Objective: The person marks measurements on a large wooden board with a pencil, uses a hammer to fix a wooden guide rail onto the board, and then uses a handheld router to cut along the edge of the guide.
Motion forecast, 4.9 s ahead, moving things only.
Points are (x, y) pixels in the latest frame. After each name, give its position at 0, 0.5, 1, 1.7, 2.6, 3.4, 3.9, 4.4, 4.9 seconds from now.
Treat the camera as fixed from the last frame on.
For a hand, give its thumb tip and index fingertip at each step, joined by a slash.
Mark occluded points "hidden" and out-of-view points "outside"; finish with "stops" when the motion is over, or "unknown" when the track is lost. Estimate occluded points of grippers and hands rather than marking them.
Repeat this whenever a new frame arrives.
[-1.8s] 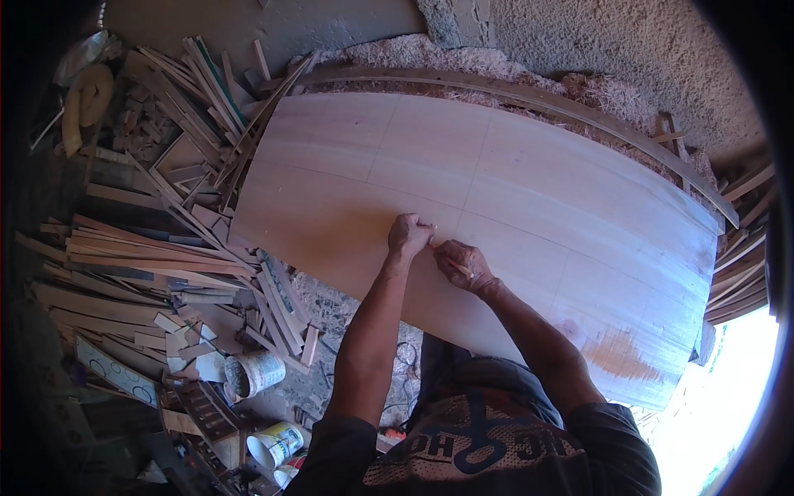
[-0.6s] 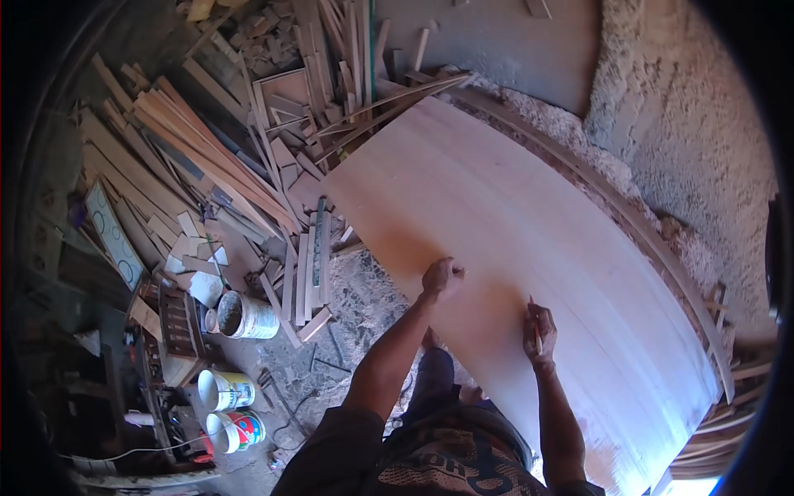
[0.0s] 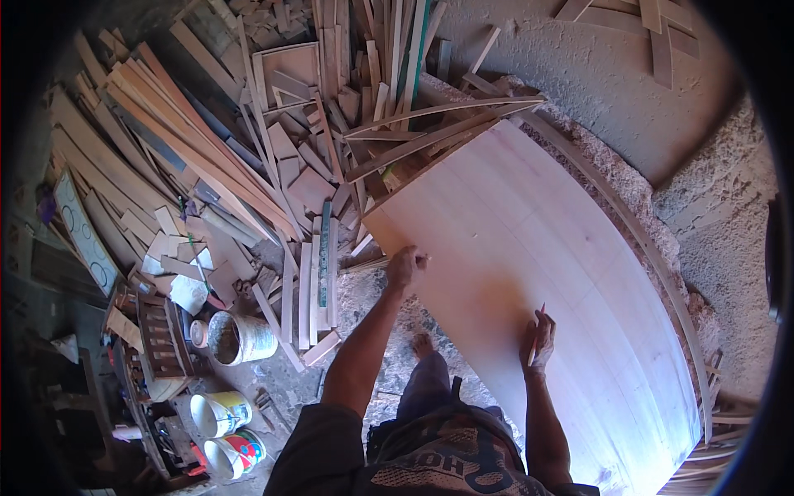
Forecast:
red pencil: (537, 332) (532, 331) (532, 332) (466, 317) (415, 285) (457, 278) (456, 279) (452, 279) (427, 272)
left hand: (424, 257)/(420, 256) (405, 249)/(402, 248) (405, 249)/(401, 249) (408, 248)/(401, 248) (411, 247)/(404, 247) (420, 237)/(413, 237) stops
right hand: (534, 325)/(541, 313) (529, 320)/(541, 303) (527, 321)/(541, 304) (457, 300)/(461, 292) (407, 273)/(407, 269) (450, 270)/(453, 261) (448, 270)/(453, 260) (441, 272)/(449, 261) (419, 262)/(420, 257)

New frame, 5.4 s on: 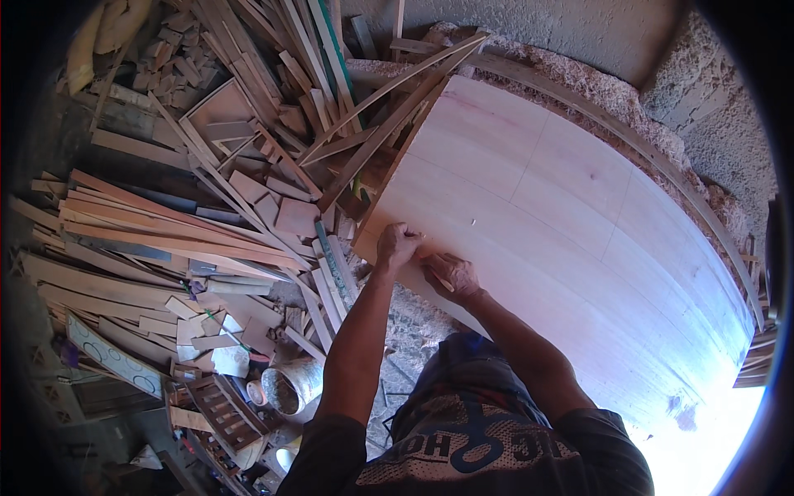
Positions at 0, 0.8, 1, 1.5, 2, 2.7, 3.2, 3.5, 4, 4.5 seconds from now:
red pencil: (439, 275) (474, 266) (472, 265) (471, 266) (449, 263) (445, 258) (445, 256) (494, 242) (491, 241) (487, 243)
left hand: (421, 236)/(415, 239) (428, 219)/(422, 221) (428, 216)/(422, 220) (429, 216)/(422, 219) (429, 216)/(422, 218) (433, 215)/(424, 218) (431, 215)/(424, 219) (435, 207)/(428, 209) (439, 199)/(430, 202) (438, 199)/(429, 203)
right hand: (429, 269)/(425, 261) (462, 260)/(464, 250) (461, 260)/(464, 251) (460, 261)/(463, 251) (438, 254)/(439, 246) (435, 250)/(434, 240) (438, 248)/(436, 239) (477, 237)/(479, 230) stops

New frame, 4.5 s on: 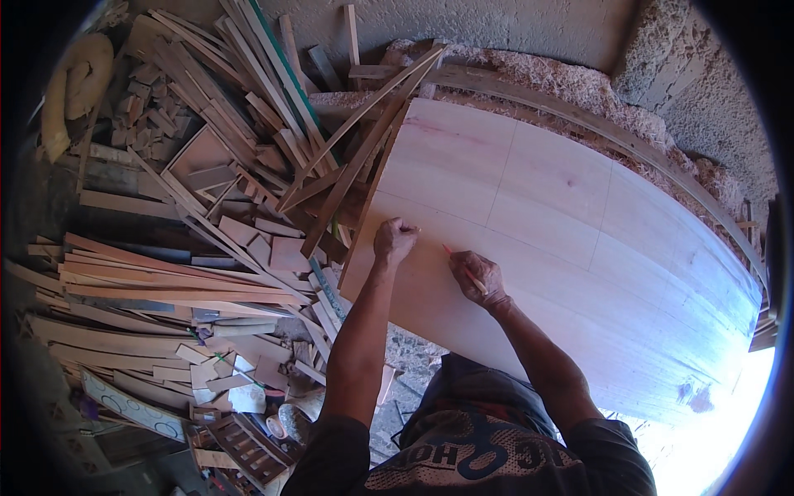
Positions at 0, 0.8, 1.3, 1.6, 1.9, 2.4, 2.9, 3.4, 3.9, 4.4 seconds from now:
red pencil: (466, 272) (435, 270) (436, 270) (438, 269) (439, 264) (440, 264) (436, 259) (423, 244) (427, 242) (411, 243)
left hand: (414, 230)/(407, 235) (417, 231)/(409, 234) (417, 231)/(410, 234) (415, 229)/(408, 233) (405, 212)/(399, 217) (401, 207)/(399, 208) (401, 208)/(398, 211) (405, 207)/(401, 209) (407, 206)/(402, 207) (394, 208)/(390, 209)
right hand: (453, 265)/(456, 258) (424, 261)/(423, 256) (424, 262)/(422, 254) (424, 261)/(424, 255) (425, 260)/(426, 251) (425, 260)/(426, 249) (423, 255)/(423, 245) (413, 236)/(412, 230) (414, 234)/(412, 226) (400, 239)/(398, 222)

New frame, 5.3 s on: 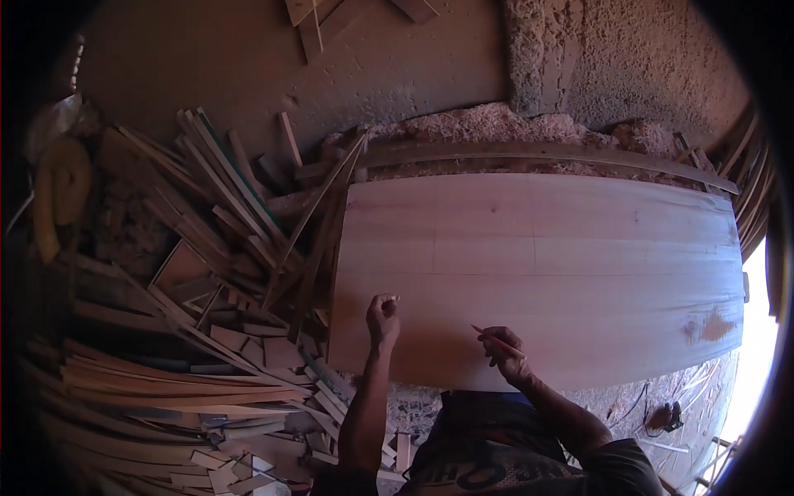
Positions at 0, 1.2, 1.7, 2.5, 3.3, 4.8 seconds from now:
red pencil: (496, 341) (488, 366) (623, 348) (614, 371) (624, 373) (576, 401)
left hand: (391, 302)/(388, 299) (458, 346)/(462, 353) (527, 321)/(537, 324) (529, 344)/(541, 351) (541, 352)/(551, 359) (514, 393)/(526, 395)
right hand: (485, 339)/(482, 339) (487, 374)/(485, 376) (619, 353)/(622, 347) (613, 380)/(610, 367) (623, 381)/(620, 366) (573, 409)/(573, 401)

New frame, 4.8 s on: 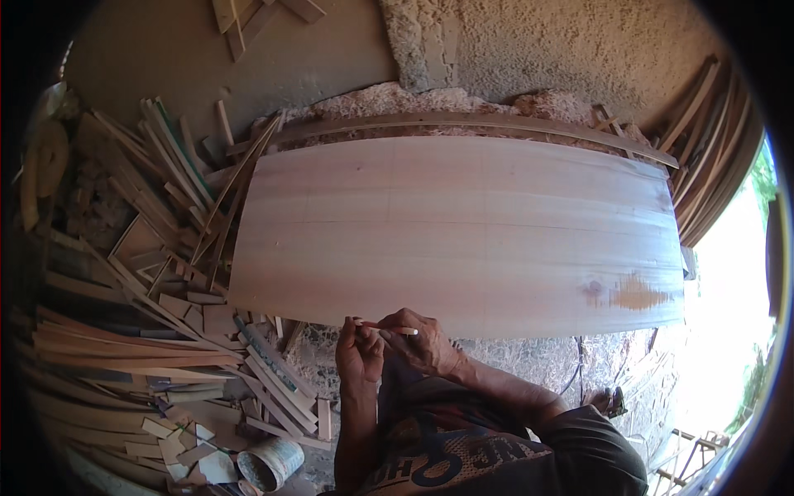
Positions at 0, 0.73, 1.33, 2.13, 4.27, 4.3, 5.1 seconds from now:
red pencil: (388, 327) (439, 308) hidden hidden hidden hidden hidden
long wooden guide rail: (465, 120) (465, 120) (465, 120) (465, 120) (465, 120) (465, 120) (430, 156)
bunch of thin wooden strips: (231, 198) (231, 198) (231, 198) (231, 198) (231, 198) (231, 198) (245, 189)
left hand: (346, 320)/(357, 323) (354, 318)/(380, 314) (325, 329)/(325, 321) (306, 303)/(309, 301) (319, 207)/(309, 194) (322, 207)/(311, 194) (242, 228)/(233, 220)
right hand: (385, 336)/(384, 326) (429, 309)/(426, 298) (507, 389)/(500, 387) (416, 389)/(417, 381) (449, 383)/(443, 382) (449, 379)/(443, 379) (409, 142)/(414, 120)

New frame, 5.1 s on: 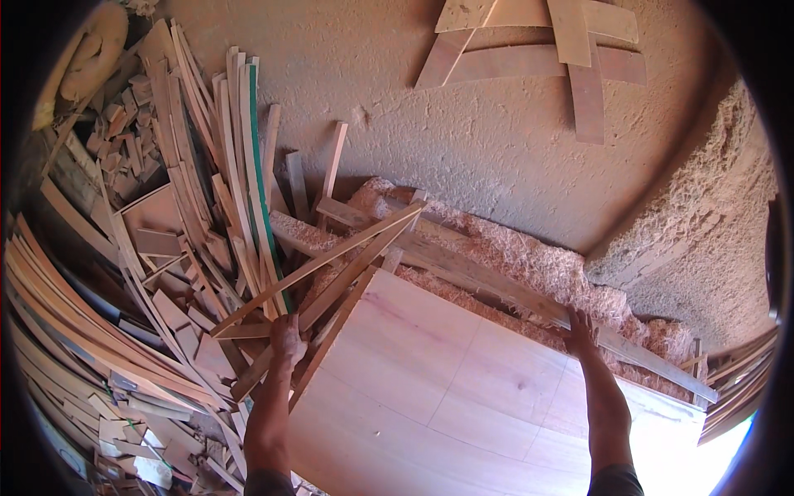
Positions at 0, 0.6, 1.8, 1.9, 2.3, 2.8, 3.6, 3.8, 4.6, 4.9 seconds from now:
long wooden guide rail: (521, 295) (522, 300) (480, 372) (467, 392) (451, 439) (473, 456) (454, 444) (455, 451) (557, 495) (572, 483)
bunch of thin wooden strips: (329, 279) (204, 229) (313, 278) stops
left hand: (305, 331)/(296, 315) (230, 306)/(221, 302) (310, 343)/(293, 322) (309, 363)/(294, 341) (358, 461)/(340, 445) (405, 460)/(374, 448) (265, 392)/(249, 375) (263, 388)/(248, 370) (467, 491)/(448, 479) (501, 492)/(484, 483)
right hand: (555, 334)/(570, 307) (576, 343)/(574, 306) (569, 418)/(556, 386) (557, 439)/(544, 408) (536, 486)/(523, 460) outside/(535, 475) outside/(540, 474) outside/(540, 477) outside outside

